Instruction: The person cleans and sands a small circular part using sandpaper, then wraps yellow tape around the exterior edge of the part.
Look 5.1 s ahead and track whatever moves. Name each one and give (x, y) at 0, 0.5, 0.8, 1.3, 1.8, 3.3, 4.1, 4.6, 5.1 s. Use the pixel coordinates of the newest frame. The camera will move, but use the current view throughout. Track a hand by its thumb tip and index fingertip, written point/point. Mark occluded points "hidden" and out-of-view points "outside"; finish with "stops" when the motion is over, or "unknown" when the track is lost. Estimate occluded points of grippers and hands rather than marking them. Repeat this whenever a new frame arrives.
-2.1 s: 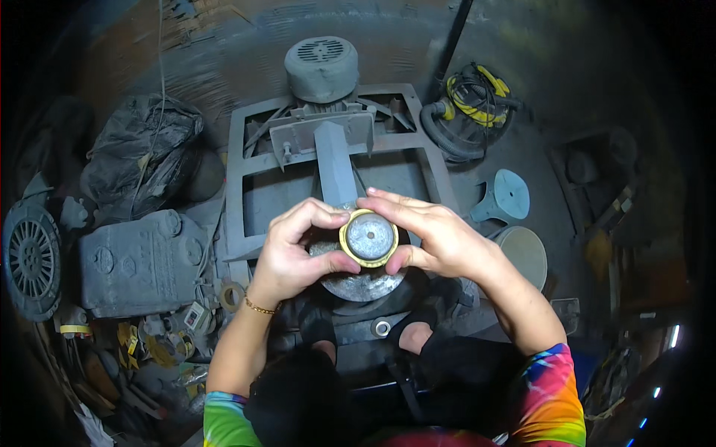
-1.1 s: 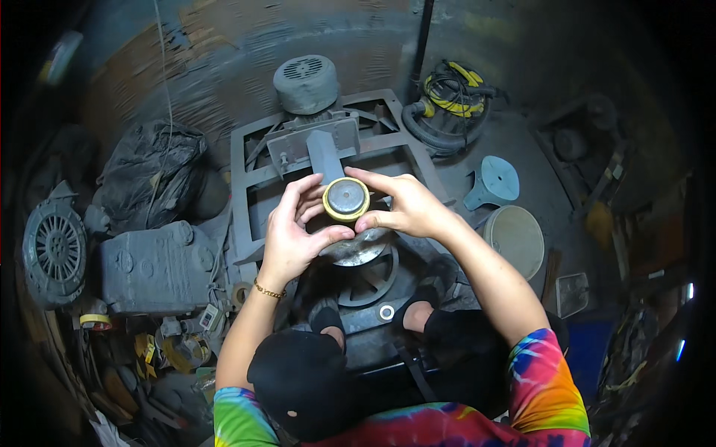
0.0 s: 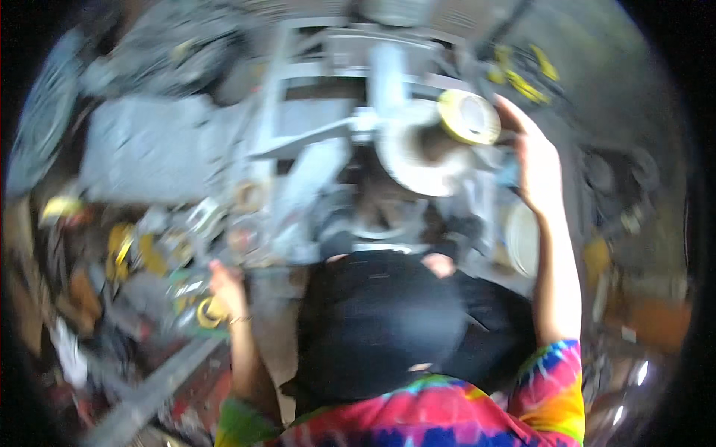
yellow tape roll with red core: (63, 210) (63, 210) (63, 210) (152, 251) (376, 209) (370, 193) (380, 195) (388, 202) (391, 204)
left hand: (211, 261)/(232, 271) (163, 227)/(159, 229) (96, 205)/(48, 223) (236, 246)/(99, 218) (324, 256)/(312, 236) (368, 286)/(356, 235) (382, 273)/(355, 252) (379, 283)/(362, 260) (383, 283)/(366, 260)
right hand: (514, 135)/(503, 104) (545, 208)/(544, 194) (531, 192)/(529, 178) (389, 289)/(388, 247) (397, 226)/(411, 168) (404, 233)/(405, 197) (424, 222)/(438, 209) (425, 233)/(444, 225) (422, 232)/(443, 221)

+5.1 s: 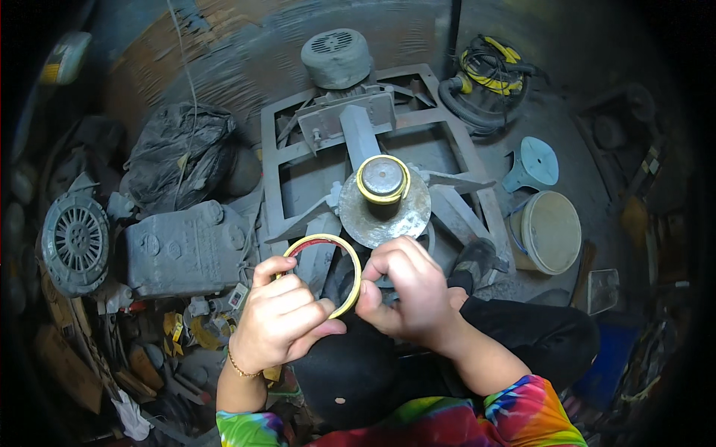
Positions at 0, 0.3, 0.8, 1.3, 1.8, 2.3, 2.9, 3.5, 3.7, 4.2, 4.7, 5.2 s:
yellow tape roll with red core: (321, 275) (304, 254) (285, 230) (333, 167) (343, 182) (346, 184) (330, 184) (313, 189) (324, 215) (349, 231) (345, 225) (348, 234)
left hand: (344, 330)/(324, 316) (328, 292)/(309, 286) (276, 251)/(287, 255) (368, 208)/(333, 174) (375, 212)/(341, 191) (373, 212)/(339, 192) (360, 219)/(329, 175) (340, 211)/(312, 201) (341, 238)/(332, 237) (387, 230)/(373, 248) (384, 217)/(367, 239) (372, 231)/(359, 246)
right hand: (363, 286)/(374, 274) (391, 268)/(397, 258) (407, 171)/(392, 166) (413, 187)/(393, 150) (408, 202)/(369, 160) (410, 206)/(403, 191) (399, 209)/(398, 201) (383, 213)/(377, 156) (385, 212)/(379, 156) (387, 210)/(381, 156) (387, 207)/(381, 158) (388, 206)/(402, 195)

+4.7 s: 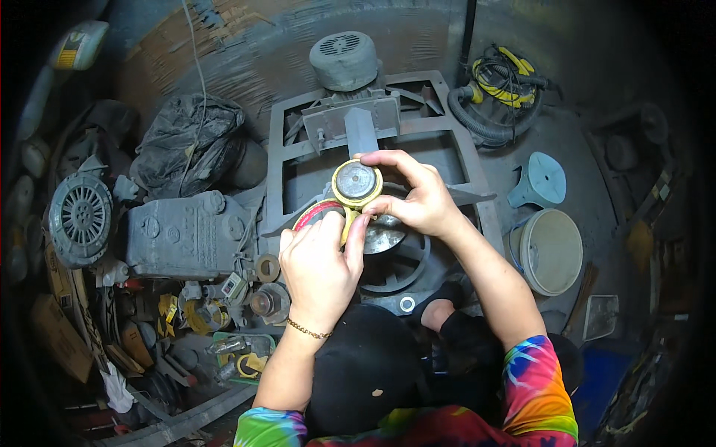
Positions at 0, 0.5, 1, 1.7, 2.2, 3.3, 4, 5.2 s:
yellow tape roll with red core: (321, 226) (324, 235) (333, 234) (338, 234) (321, 229) (316, 220) (323, 224) (304, 211)
left hand: (361, 221)/(342, 241) (347, 234)/(334, 247) (368, 235)/(351, 246) (366, 235)/(358, 243) (356, 224)/(342, 241) (353, 221)/(338, 237) (365, 233)/(344, 250) (345, 218)/(334, 201)
right hand: (367, 211)/(365, 162) (367, 211)/(382, 200) (379, 228)/(374, 206) (379, 214)/(384, 204) (378, 207)/(384, 201) (379, 205)/(352, 146) (390, 198)/(359, 202) (399, 212)/(373, 198)

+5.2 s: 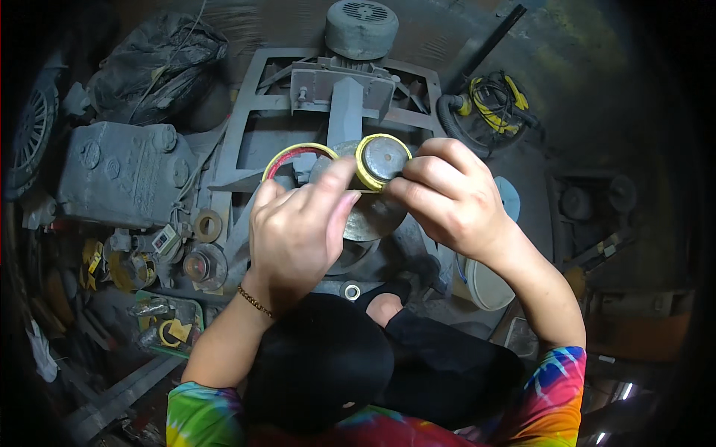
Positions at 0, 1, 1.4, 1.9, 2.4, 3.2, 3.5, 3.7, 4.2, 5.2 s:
yellow tape roll with red core: (302, 174) (318, 183) (338, 206) (348, 239) (357, 231) (350, 228) (356, 229) (362, 228) (297, 211) (347, 103)
left hand: (348, 195)/(345, 173) (360, 202)/(363, 175) (352, 194)/(349, 180) (369, 195)/(365, 167) (366, 206)/(360, 173) (381, 203)/(338, 170) (369, 257)/(339, 240) (388, 283)/(418, 243) (337, 251)/(342, 218) (332, 147)/(332, 136)
right hand: (411, 205)/(392, 183) (402, 197)/(404, 185) (401, 201)/(401, 187) (404, 201)/(400, 184) (404, 207)/(398, 185) (392, 194)/(368, 137) (395, 198)/(367, 146) (390, 191)/(366, 143) (389, 191)/(364, 142) (393, 203)/(371, 150)

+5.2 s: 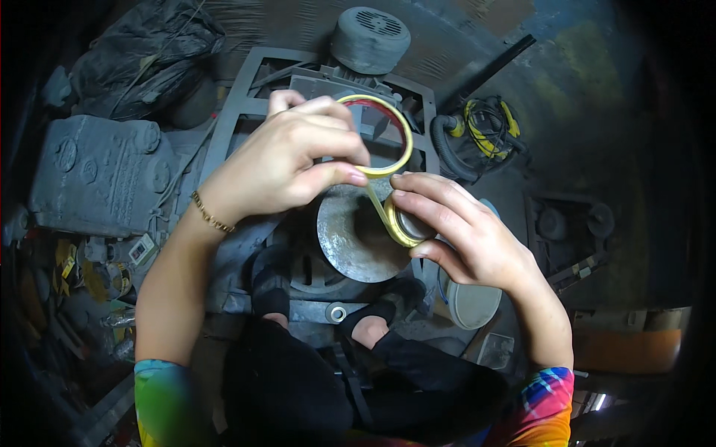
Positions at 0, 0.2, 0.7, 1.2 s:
yellow tape roll with red core: (371, 135) (395, 135) (412, 155) (424, 169)
left hand: (350, 183)/(350, 169) (369, 174)/(369, 164) (379, 189)/(385, 168) (381, 256)/(378, 181)
right hand: (413, 252)/(398, 196) (416, 255)/(414, 192) (406, 119)/(380, 106) (429, 142)/(407, 136)

